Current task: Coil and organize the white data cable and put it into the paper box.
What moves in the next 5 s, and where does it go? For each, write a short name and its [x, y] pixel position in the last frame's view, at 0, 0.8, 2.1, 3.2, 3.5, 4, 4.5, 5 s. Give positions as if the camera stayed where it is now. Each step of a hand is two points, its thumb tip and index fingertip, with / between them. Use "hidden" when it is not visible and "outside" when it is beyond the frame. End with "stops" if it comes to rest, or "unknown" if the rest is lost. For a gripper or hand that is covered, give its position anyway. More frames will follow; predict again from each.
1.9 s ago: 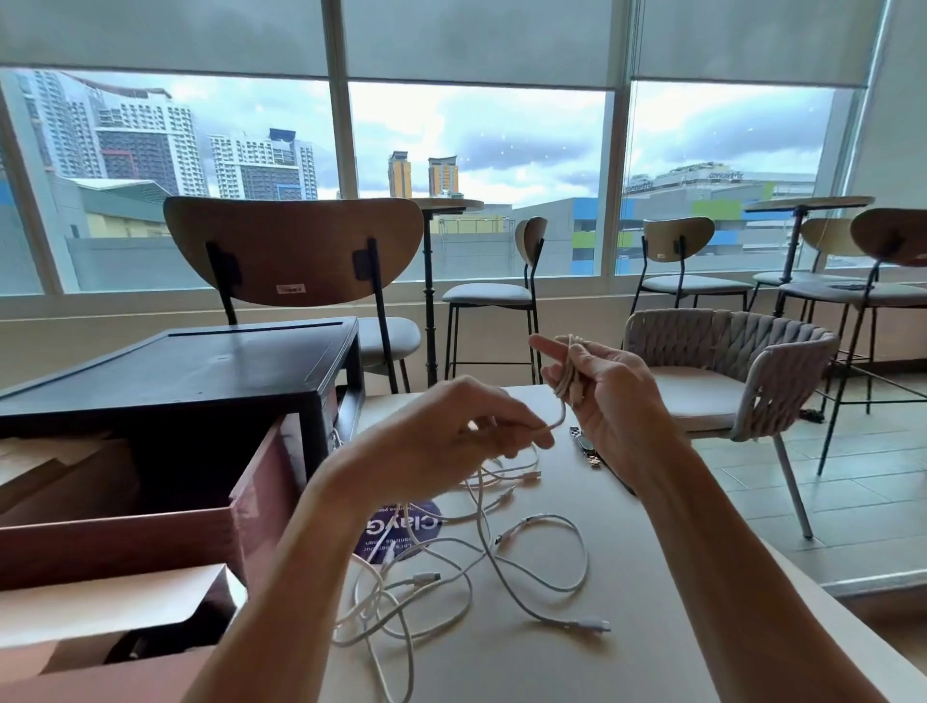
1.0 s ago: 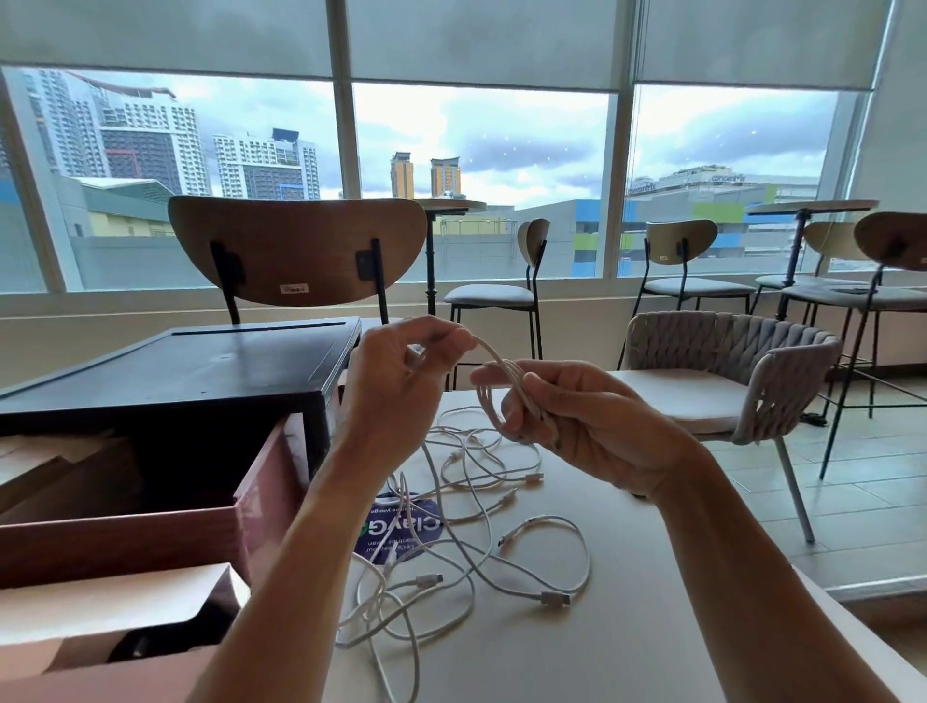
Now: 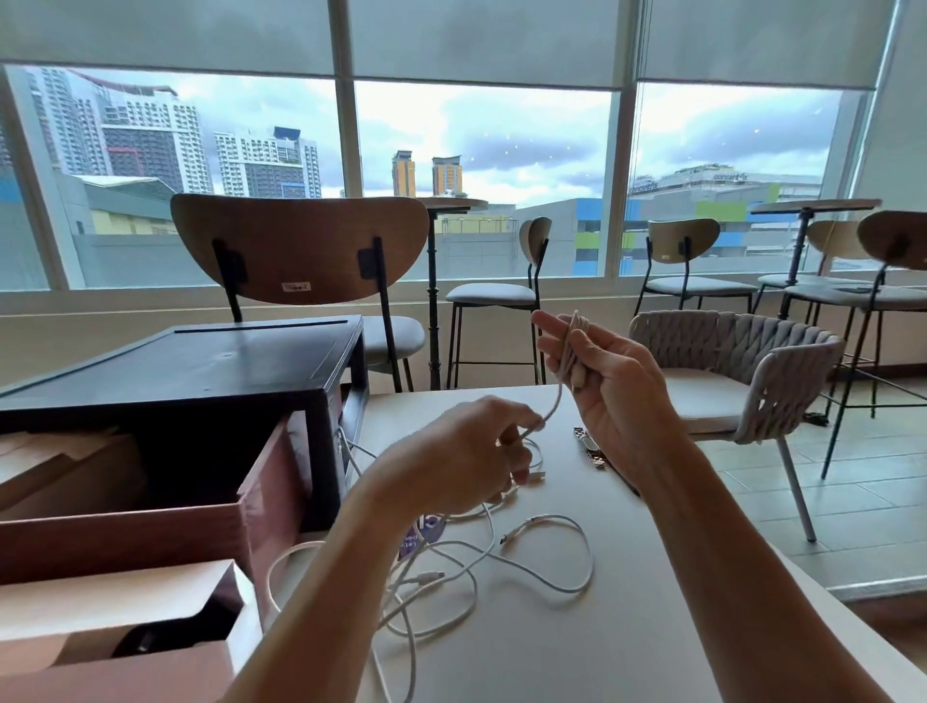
white data cable: [565, 377] [513, 403] [499, 426] [494, 434] [488, 430] [496, 405] [498, 386] [489, 373]
left hand: [521, 444]/[545, 419] [502, 336]/[471, 360] [484, 386]/[489, 386] [491, 382]/[489, 391] [488, 370]/[479, 386] [432, 368]/[444, 373] [408, 383]/[415, 388] [460, 366]/[481, 375]
right hand: [571, 341]/[547, 324] [516, 394]/[480, 392] [505, 390]/[486, 399] [505, 405]/[495, 388] [500, 401]/[487, 383] [520, 396]/[509, 372] [533, 387]/[516, 361] [519, 374]/[512, 348]

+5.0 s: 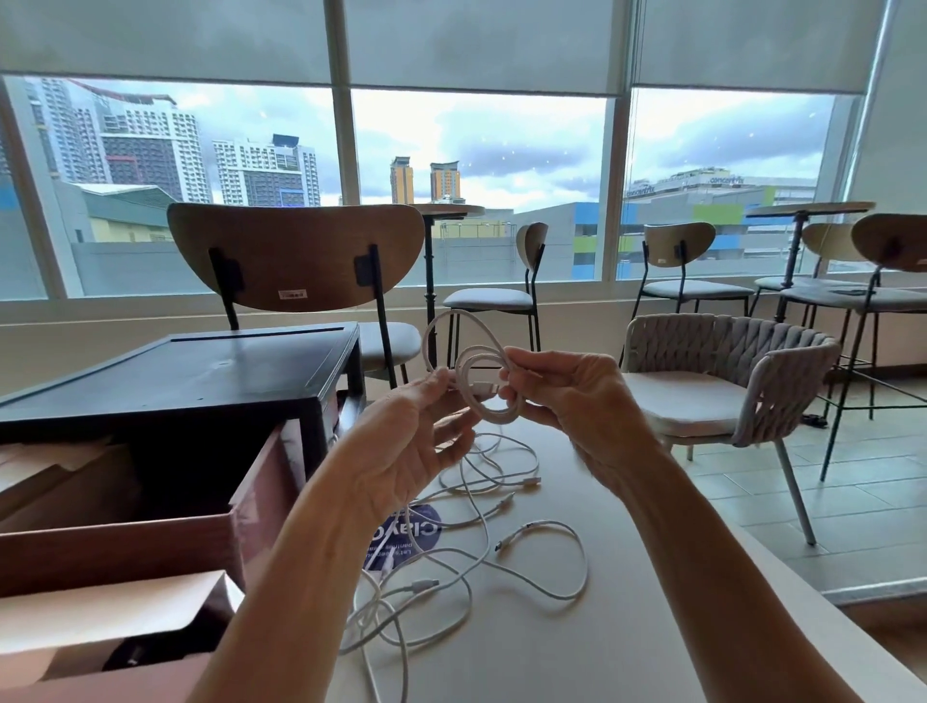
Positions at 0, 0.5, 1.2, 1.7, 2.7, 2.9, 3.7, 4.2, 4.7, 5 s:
white data cable: [481, 380] [476, 387] [541, 358] [501, 348] [479, 368] [501, 361] [457, 375] [460, 376] [442, 399] [443, 398]
left hand: [452, 373]/[473, 383] [485, 409]/[459, 385] [491, 498]/[485, 477] [484, 424]/[488, 419] [477, 404]/[500, 381] [499, 396]/[494, 361] [448, 391]/[453, 352] [455, 391]/[459, 359] [419, 379]/[428, 382] [415, 383]/[422, 393]
right hand: [510, 381]/[504, 356] [500, 373]/[499, 346] [570, 345]/[578, 322] [525, 356]/[525, 336] [497, 385]/[494, 363] [513, 378]/[509, 357] [479, 389]/[491, 343] [472, 373]/[490, 369] [474, 395]/[489, 394] [481, 393]/[496, 391]

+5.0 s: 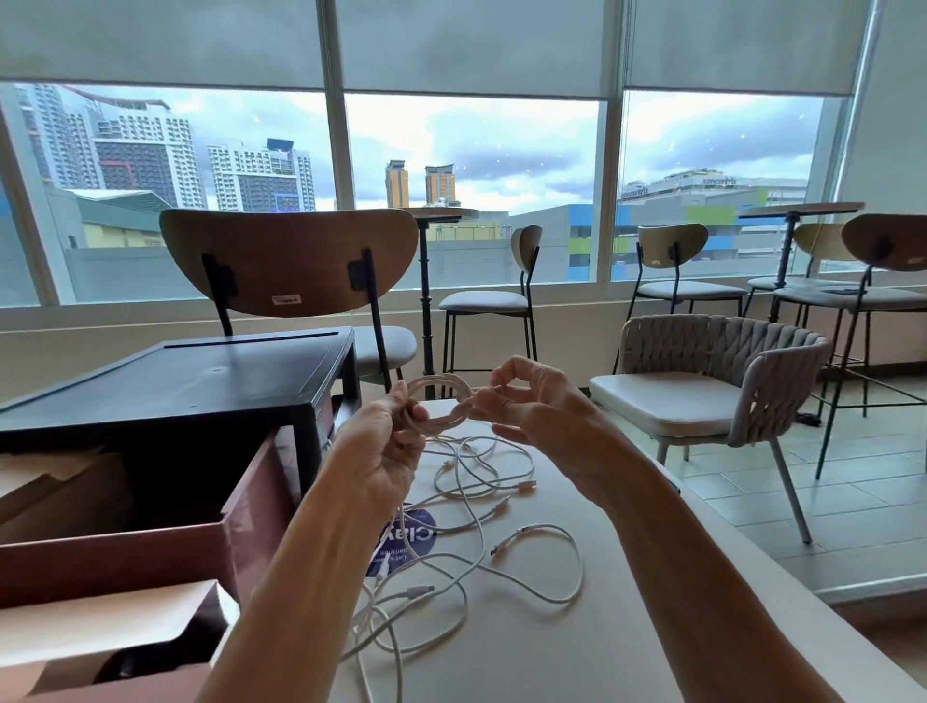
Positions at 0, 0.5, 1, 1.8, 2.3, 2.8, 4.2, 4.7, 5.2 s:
white data cable: [436, 403] [447, 405] [446, 424] outside outside [26, 634] hidden hidden hidden
pale pink paper box with round seal: [116, 652] [116, 652] [116, 652] [116, 652] [97, 690] [148, 674] [165, 676] [171, 676] [165, 695]
left hand: [408, 388]/[416, 399] [424, 378]/[439, 378] [424, 400]/[429, 397] [38, 679]/[50, 689] outside outside outside outside outside
right hand: [474, 398]/[489, 396] [469, 406]/[477, 386] [466, 410]/[461, 397] outside/[154, 688] outside [67, 618]/[90, 592] [231, 617]/[236, 583] [232, 682]/[247, 597] [233, 674]/[234, 627]

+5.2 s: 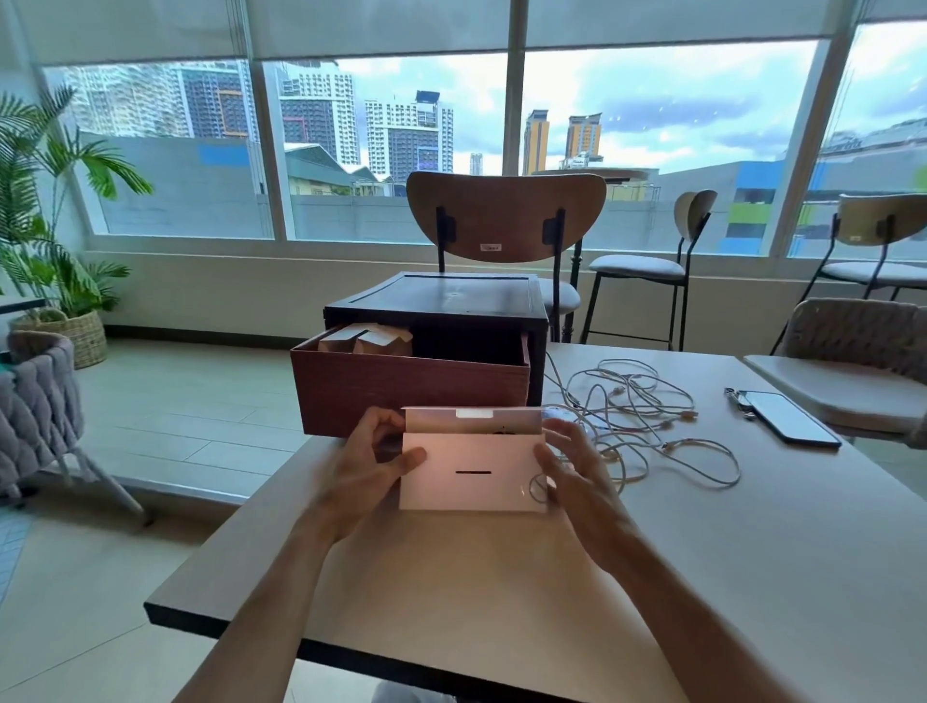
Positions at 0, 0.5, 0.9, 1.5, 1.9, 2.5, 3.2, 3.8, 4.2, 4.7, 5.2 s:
pale pink paper box with round seal: [474, 461] [498, 455] [527, 430] [543, 348] [546, 297] [545, 295] [520, 307] [472, 315] [490, 338] [491, 357] [485, 351]
left hand: [423, 450]/[409, 426] [438, 431]/[444, 394] [471, 408]/[487, 395] [538, 353]/[538, 322] [535, 297]/[523, 286] [544, 285]/[533, 257] [502, 300]/[492, 276] [450, 316]/[458, 328] [465, 346]/[467, 351] [465, 364]/[466, 360] [370, 336]/[359, 321]
right hand: [537, 443]/[535, 423] [598, 412]/[560, 397] [580, 408]/[578, 395] [592, 293]/[583, 289] [555, 295]/[582, 260] [566, 291]/[593, 253] [552, 297]/[538, 284] [504, 301]/[495, 314] [518, 314]/[515, 310] [509, 338]/[516, 311] [498, 335]/[510, 310]

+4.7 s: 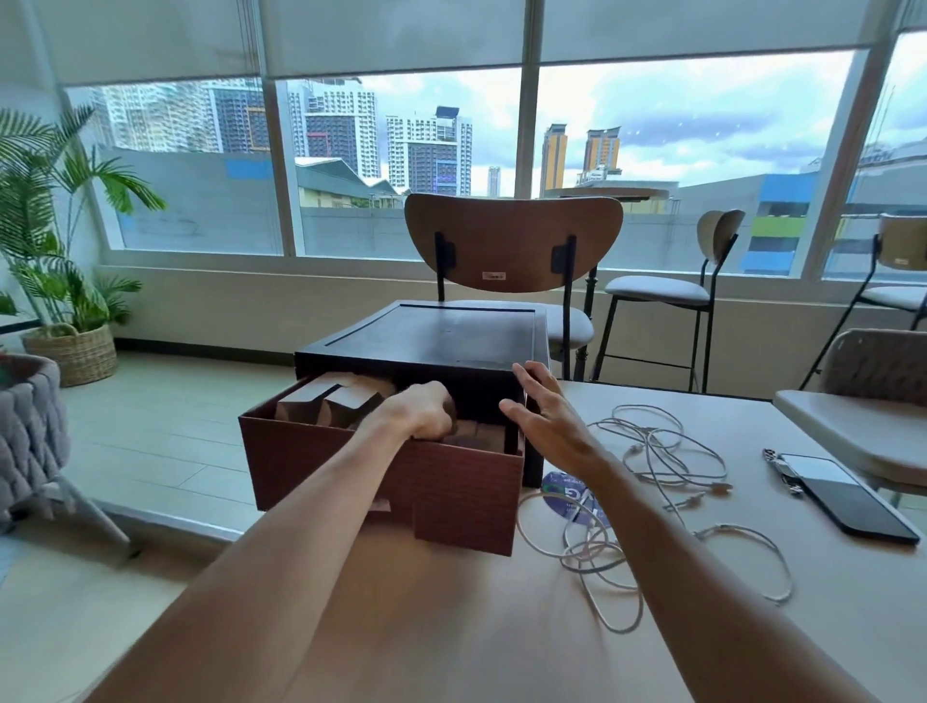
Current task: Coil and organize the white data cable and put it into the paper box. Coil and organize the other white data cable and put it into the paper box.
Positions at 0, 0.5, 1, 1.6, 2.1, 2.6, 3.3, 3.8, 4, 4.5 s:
white data cable: [601, 557] [601, 557] [601, 557] [601, 557] [601, 557] [601, 557] [601, 557] [601, 557] [601, 557] [666, 549]
pale pink paper box: [355, 403] [352, 402] [365, 402] [386, 414] [389, 397] [419, 431] [438, 550] [443, 539] stops
left hand: [450, 427]/[453, 419] [333, 397]/[322, 378] [345, 404]/[325, 378] [366, 389]/[334, 387] [319, 367]/[321, 363] [335, 367]/[353, 369] [346, 516]/[356, 480] [408, 438]/[428, 434] [550, 469]/[564, 461] [654, 543]/[655, 534]
right hand: [501, 399]/[513, 364] [487, 400]/[504, 366] [454, 420]/[459, 390] [456, 423]/[461, 393] [459, 409]/[472, 379] [492, 431]/[502, 378] [505, 559]/[529, 500] [651, 488]/[643, 455] [684, 513]/[673, 487] [741, 577]/[737, 577]

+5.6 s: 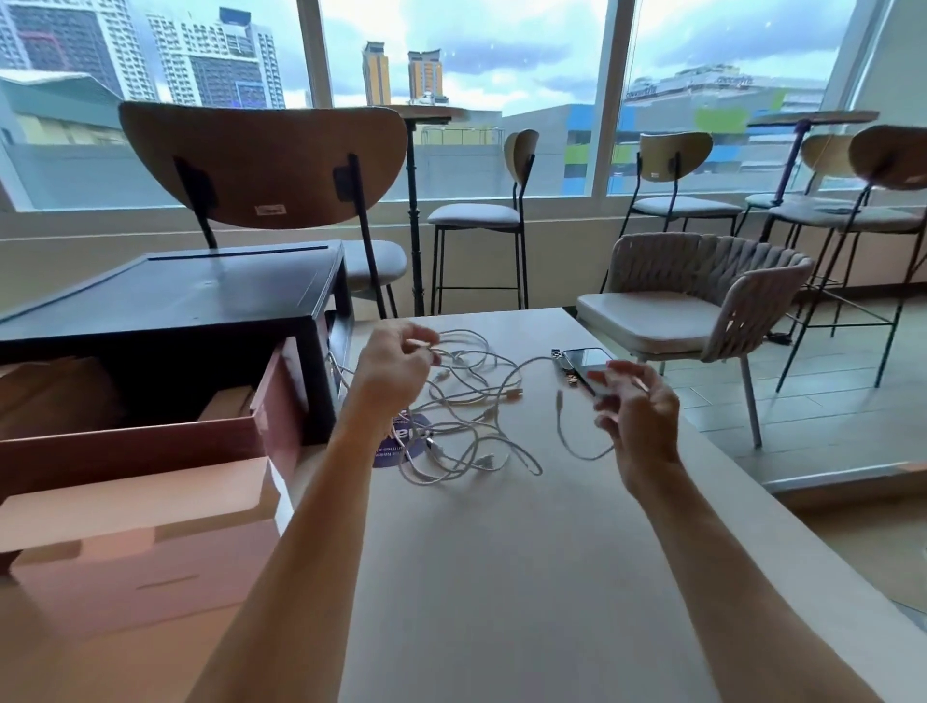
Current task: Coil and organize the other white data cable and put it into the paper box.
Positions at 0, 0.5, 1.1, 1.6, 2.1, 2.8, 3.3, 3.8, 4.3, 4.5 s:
white data cable: [492, 420] [458, 451] [500, 317] [534, 317] [535, 318] [543, 268] [560, 275] [545, 329] [488, 348] [481, 333]
left hand: [421, 349]/[438, 337] [483, 399]/[476, 386] [415, 326]/[415, 314] [446, 331]/[458, 304] [488, 371]/[503, 365] [443, 411]/[451, 397] [481, 447]/[484, 364] [547, 430]/[547, 438] [439, 289]/[450, 280] [412, 262]/[418, 249]
right hand: [606, 375]/[609, 366] [487, 451]/[491, 446] [583, 298]/[568, 312] [552, 297]/[533, 302] [518, 294]/[512, 292] [572, 227]/[564, 199] [579, 233]/[574, 207] [549, 242]/[537, 218] [499, 361]/[489, 355] [513, 336]/[499, 324]

